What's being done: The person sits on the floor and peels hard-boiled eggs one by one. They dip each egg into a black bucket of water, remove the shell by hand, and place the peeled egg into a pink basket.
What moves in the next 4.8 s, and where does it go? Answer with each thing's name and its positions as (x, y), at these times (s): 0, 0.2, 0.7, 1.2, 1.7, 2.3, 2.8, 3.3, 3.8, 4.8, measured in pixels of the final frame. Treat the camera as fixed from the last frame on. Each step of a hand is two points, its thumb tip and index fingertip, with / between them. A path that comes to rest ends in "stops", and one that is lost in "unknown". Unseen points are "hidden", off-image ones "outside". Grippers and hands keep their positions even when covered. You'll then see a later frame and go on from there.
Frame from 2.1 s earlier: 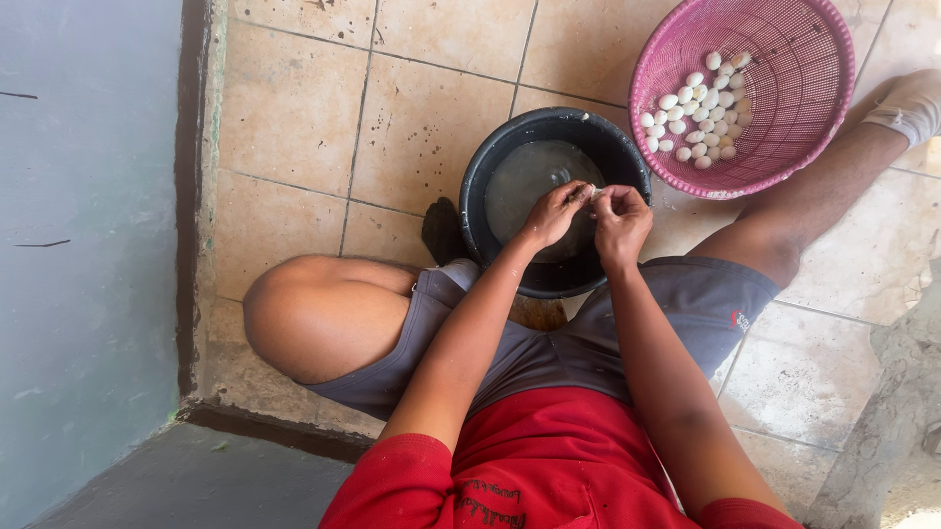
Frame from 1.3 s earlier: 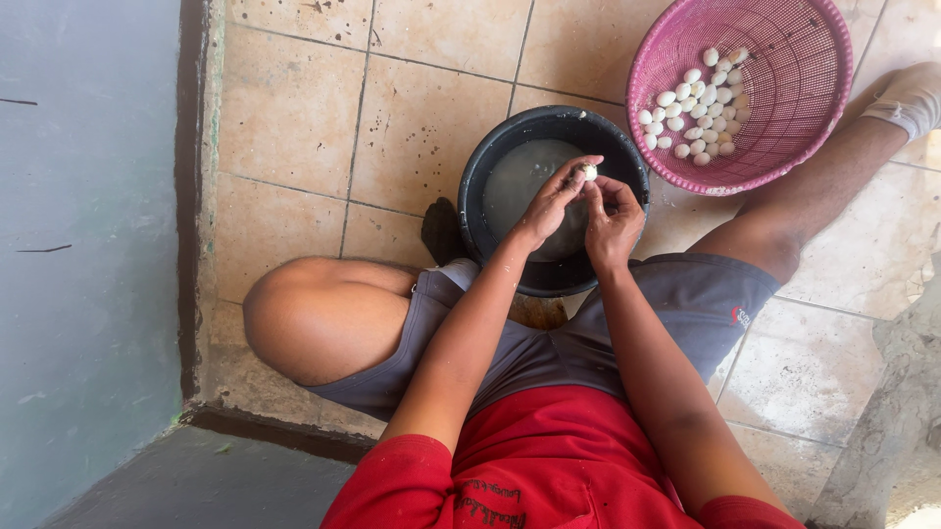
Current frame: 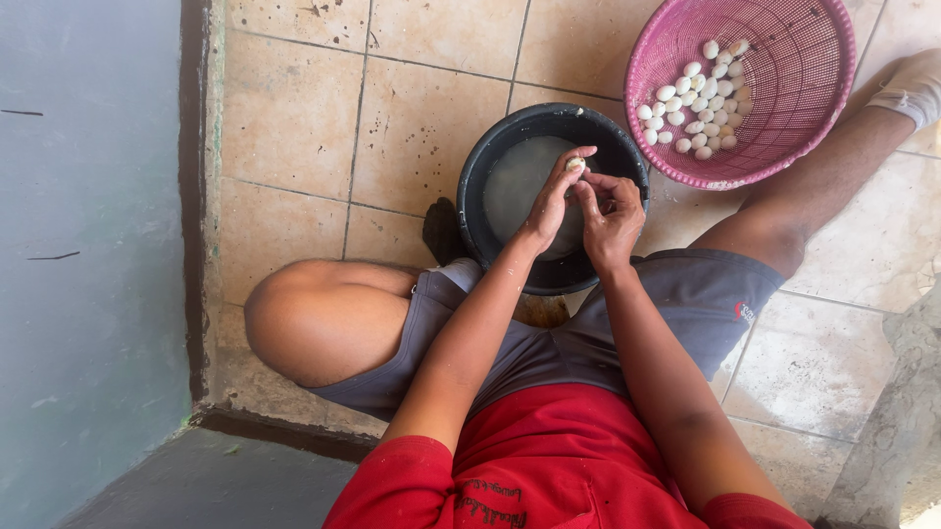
small quail egg: (576, 166) (583, 169) (596, 174) (590, 168) (591, 174) (570, 163) (580, 161) (598, 172) (601, 174) hidden
left hand: (575, 169)/(593, 153) (584, 171)/(601, 158) (588, 171)/(606, 168) (586, 168)/(598, 160) (582, 168)/(596, 169) (553, 152)/(579, 150) (579, 162)/(586, 144) (601, 176)/(606, 157) (604, 175)/(608, 155) (591, 199)/(582, 171)
right hand: (585, 185)/(592, 180) (588, 179)/(594, 181) (610, 181)/(609, 182) (595, 173)/(598, 173) (604, 176)/(603, 173) (609, 186)/(615, 186) (592, 180)/(601, 167) (612, 173)/(619, 175) (618, 173)/(622, 179) (600, 192)/(583, 185)

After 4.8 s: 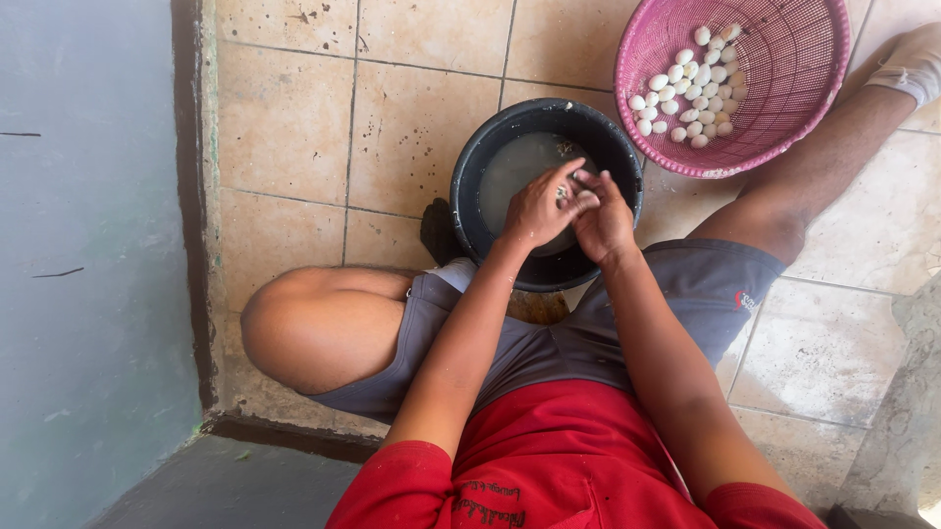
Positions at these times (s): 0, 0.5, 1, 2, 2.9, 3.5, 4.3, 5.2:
left hand: (583, 193)/(573, 165) (516, 251)/(519, 246) (537, 240)/(540, 235) (522, 208)/(526, 196) (538, 236)/(537, 234) (537, 210)/(543, 198) (547, 204)/(536, 177) (554, 212)/(552, 185)
right hand: (593, 185)/(576, 179) (562, 222)/(574, 218) (628, 151)/(641, 147) (557, 234)/(552, 214) (556, 228)/(555, 221) (534, 231)/(548, 208) (547, 208)/(550, 199) (564, 198)/(570, 198)

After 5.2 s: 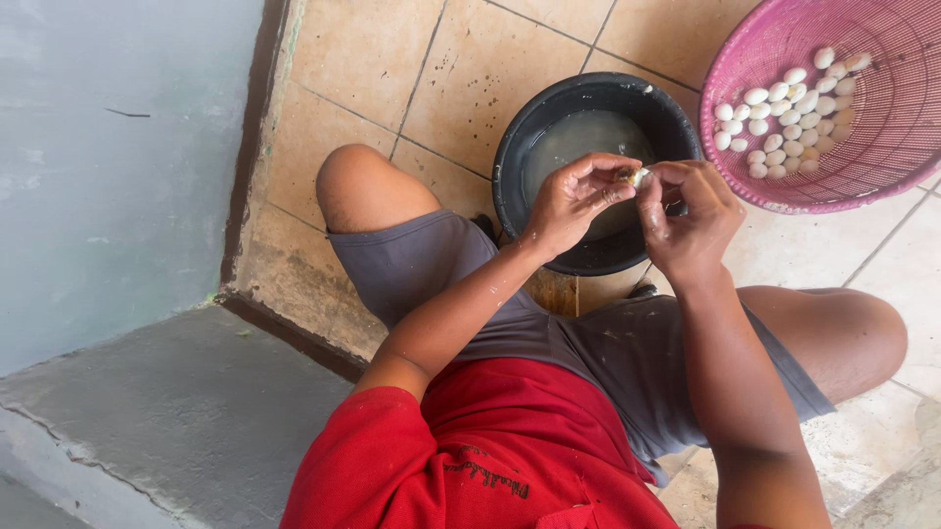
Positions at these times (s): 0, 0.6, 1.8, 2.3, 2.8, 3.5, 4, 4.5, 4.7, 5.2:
small quail egg: (634, 176) (616, 146) (621, 168) (613, 178) (620, 171) (635, 172) (594, 166) hidden hidden hidden
left hand: (632, 191)/(638, 163) (618, 157)/(632, 120) (602, 164)/(626, 150) (614, 186)/(639, 158) (621, 182)/(631, 154) (632, 178)/(647, 153) (588, 159)/(610, 157) (567, 213)/(560, 213) (618, 175)/(614, 192) (628, 156)/(630, 158)
right hand: (649, 173)/(655, 175) (675, 164)/(669, 165) (676, 166)/(674, 170) (700, 162)/(699, 168) (646, 183)/(657, 168) (651, 177)/(646, 180) (652, 183)/(661, 189) (620, 236)/(633, 232) (626, 238)/(629, 237) (619, 228)/(620, 235)

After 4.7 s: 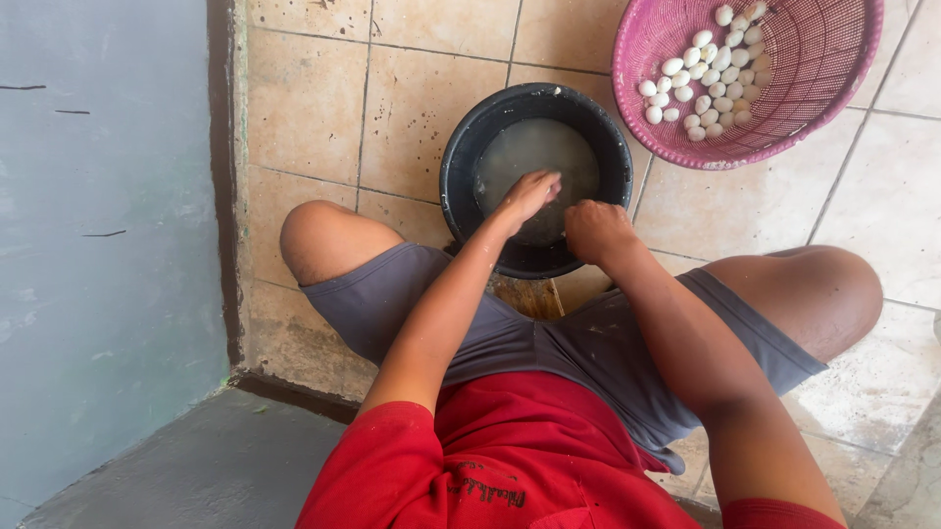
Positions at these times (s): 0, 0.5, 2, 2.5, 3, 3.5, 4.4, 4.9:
small quail egg: hidden hidden hidden (535, 207) (551, 180) (535, 169) (546, 174) (554, 183)
left hand: (558, 175)/(560, 190) (559, 155)/(563, 156) (525, 226)/(524, 231) (524, 189)/(543, 192) (540, 181)/(549, 171) (534, 173)/(536, 156) (539, 178)/(552, 170) (551, 186)/(560, 174)
right hand: (576, 232)/(579, 230) (569, 224)/(574, 230) (568, 235)/(574, 227) (545, 232)/(535, 194) (551, 187)/(547, 167) (542, 183)/(545, 163) (557, 171)/(561, 170) (566, 167)/(566, 170)

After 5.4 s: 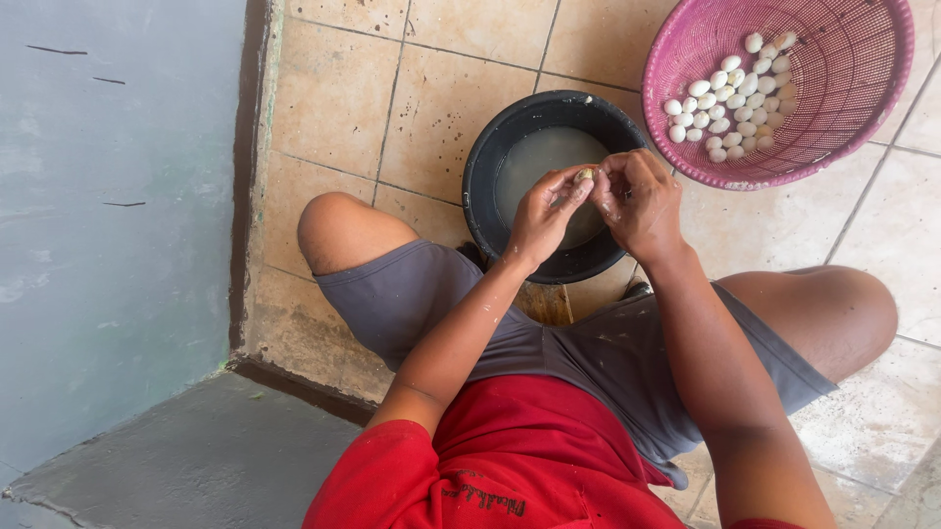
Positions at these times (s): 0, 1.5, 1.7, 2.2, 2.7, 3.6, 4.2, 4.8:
small quail egg: (585, 178) (563, 167) (571, 173) (573, 177) (569, 176) (565, 168) (545, 173) (562, 182)
left hand: (586, 183)/(593, 170) (572, 185)/(565, 155) (580, 191)/(574, 165) (572, 180)/(583, 165) (565, 184)/(573, 154) (563, 176)/(570, 152) (544, 175)/(549, 157) (565, 193)/(568, 160)
right hand: (597, 174)/(609, 174) (577, 186)/(584, 167) (585, 180)/(591, 178) (601, 176)/(611, 177) (583, 181)/(583, 167) (614, 161)/(612, 169) (623, 159)/(622, 166) (581, 191)/(582, 179)

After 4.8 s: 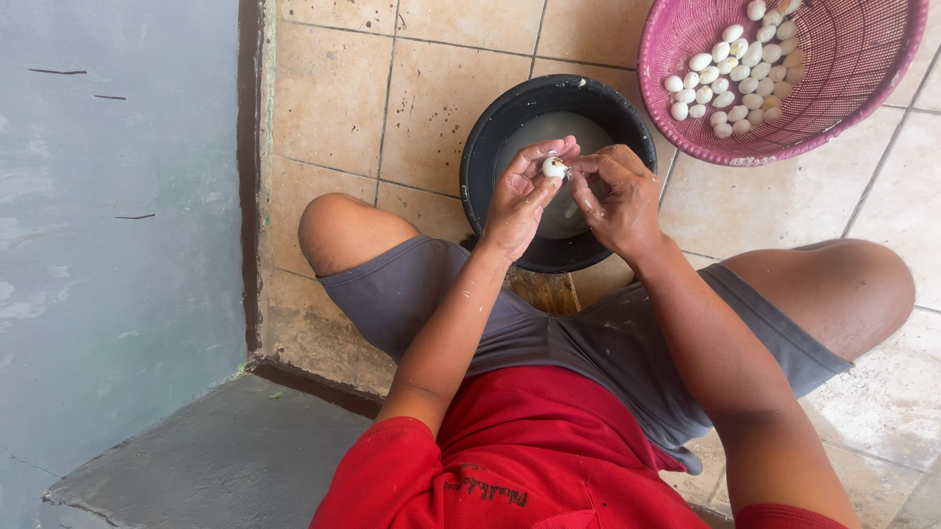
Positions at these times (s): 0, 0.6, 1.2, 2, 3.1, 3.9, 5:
left hand: (559, 179)/(560, 144) (544, 156)/(570, 133) (552, 166)/(568, 147) (548, 172)/(555, 178) (553, 225)/(562, 212) (550, 223)/(556, 201) (563, 170)/(569, 166)
right hand: (574, 175)/(574, 163) (601, 152)/(606, 152) (599, 154)/(601, 157) (577, 229)/(579, 222) (571, 230)/(575, 223) (566, 229)/(572, 226) (552, 178)/(558, 159)

